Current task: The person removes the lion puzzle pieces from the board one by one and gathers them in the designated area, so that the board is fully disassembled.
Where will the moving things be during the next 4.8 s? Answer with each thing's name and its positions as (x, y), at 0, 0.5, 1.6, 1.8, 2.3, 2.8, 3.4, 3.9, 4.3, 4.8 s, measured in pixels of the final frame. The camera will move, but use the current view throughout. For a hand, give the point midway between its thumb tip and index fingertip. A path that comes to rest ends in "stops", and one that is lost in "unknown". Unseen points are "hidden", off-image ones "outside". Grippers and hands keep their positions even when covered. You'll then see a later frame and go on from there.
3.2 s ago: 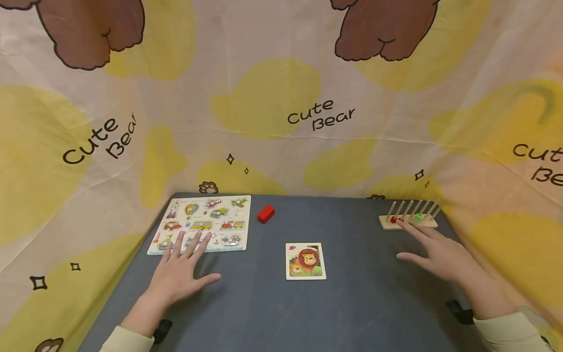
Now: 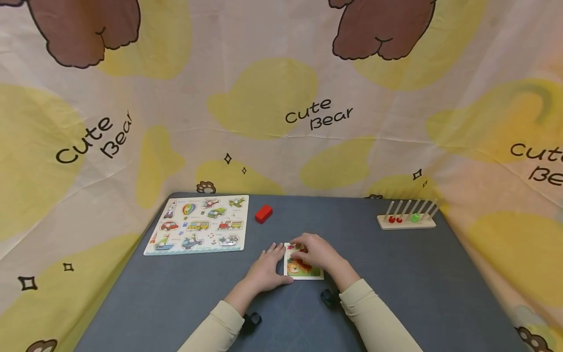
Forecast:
white puzzle piece with pink-red mark: (291, 248) (291, 248) (290, 248) (292, 247) (297, 240) (308, 238) (319, 238) (327, 239) (332, 240) (339, 242)
right hand: (287, 251) (287, 252) (285, 249) (286, 246) (293, 238) (302, 235) (314, 235) (322, 235) (328, 236) (334, 238)

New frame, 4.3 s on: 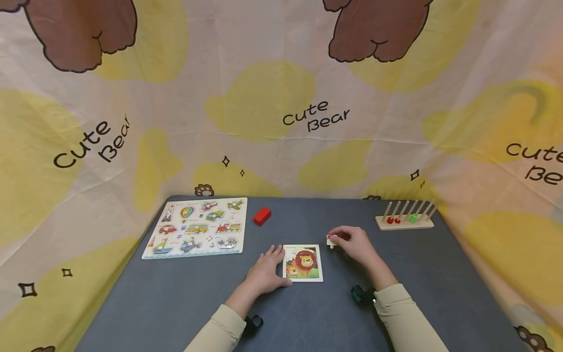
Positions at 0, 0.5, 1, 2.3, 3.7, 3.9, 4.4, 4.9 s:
right hand: (327, 238) (333, 240) (334, 240) (322, 233) (296, 246) (293, 247) (290, 254) (291, 255)

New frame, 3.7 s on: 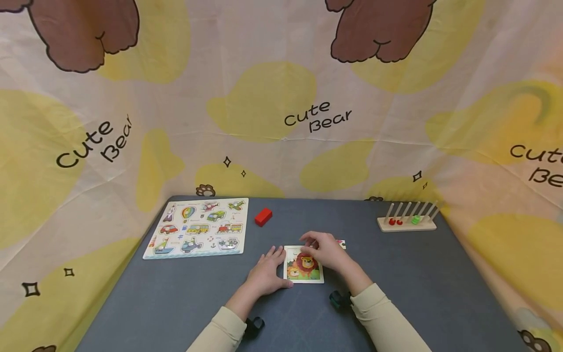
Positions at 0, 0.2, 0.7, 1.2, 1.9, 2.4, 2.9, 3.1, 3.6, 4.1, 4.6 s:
white puzzle piece with red-brown mane: (303, 250) (303, 250) (303, 250) (301, 251) (302, 251) (302, 250) (302, 249) (302, 246) (309, 244) (319, 240) (333, 238)
right hand: (297, 247) (294, 248) (291, 255) (292, 256) (294, 256) (295, 253) (294, 250) (295, 245) (303, 242) (316, 239) (330, 236)

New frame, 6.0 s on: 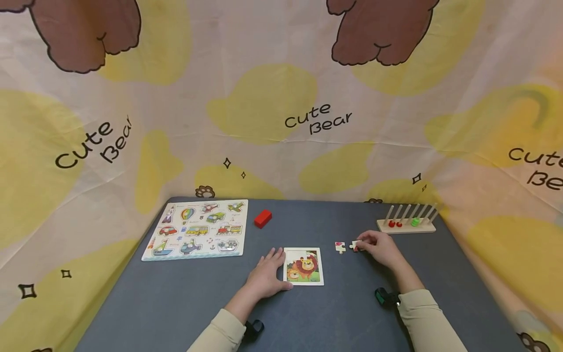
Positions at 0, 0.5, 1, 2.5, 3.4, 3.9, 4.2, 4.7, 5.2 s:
right hand: (354, 243) (353, 245) (351, 243) (327, 244) (306, 253) (303, 260) (304, 260) (303, 257) (307, 250)

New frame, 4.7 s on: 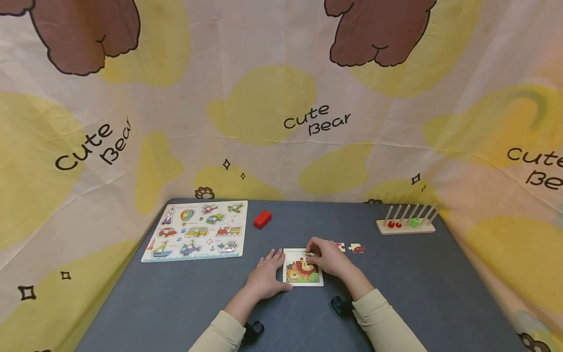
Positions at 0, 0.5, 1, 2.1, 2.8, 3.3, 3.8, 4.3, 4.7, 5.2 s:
dark green and brown puzzle piece: (312, 254) (315, 250) (328, 248) (364, 243) (372, 249) stops
right hand: (303, 257) (306, 250) (322, 243) (358, 240) (367, 243) (368, 244) (362, 236) (348, 238) (334, 242) (318, 248)

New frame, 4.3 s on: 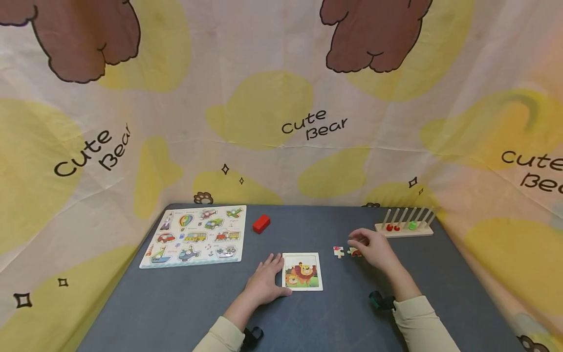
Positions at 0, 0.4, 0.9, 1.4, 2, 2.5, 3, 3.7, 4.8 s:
green and orange puzzle piece: (290, 271) (290, 271) (290, 271) (290, 271) (290, 271) (291, 270) (291, 271) (292, 269) (298, 260)
right hand: (347, 241) (333, 246) (317, 251) (302, 258) (287, 269) (285, 272) (286, 272) (285, 270) (290, 262)

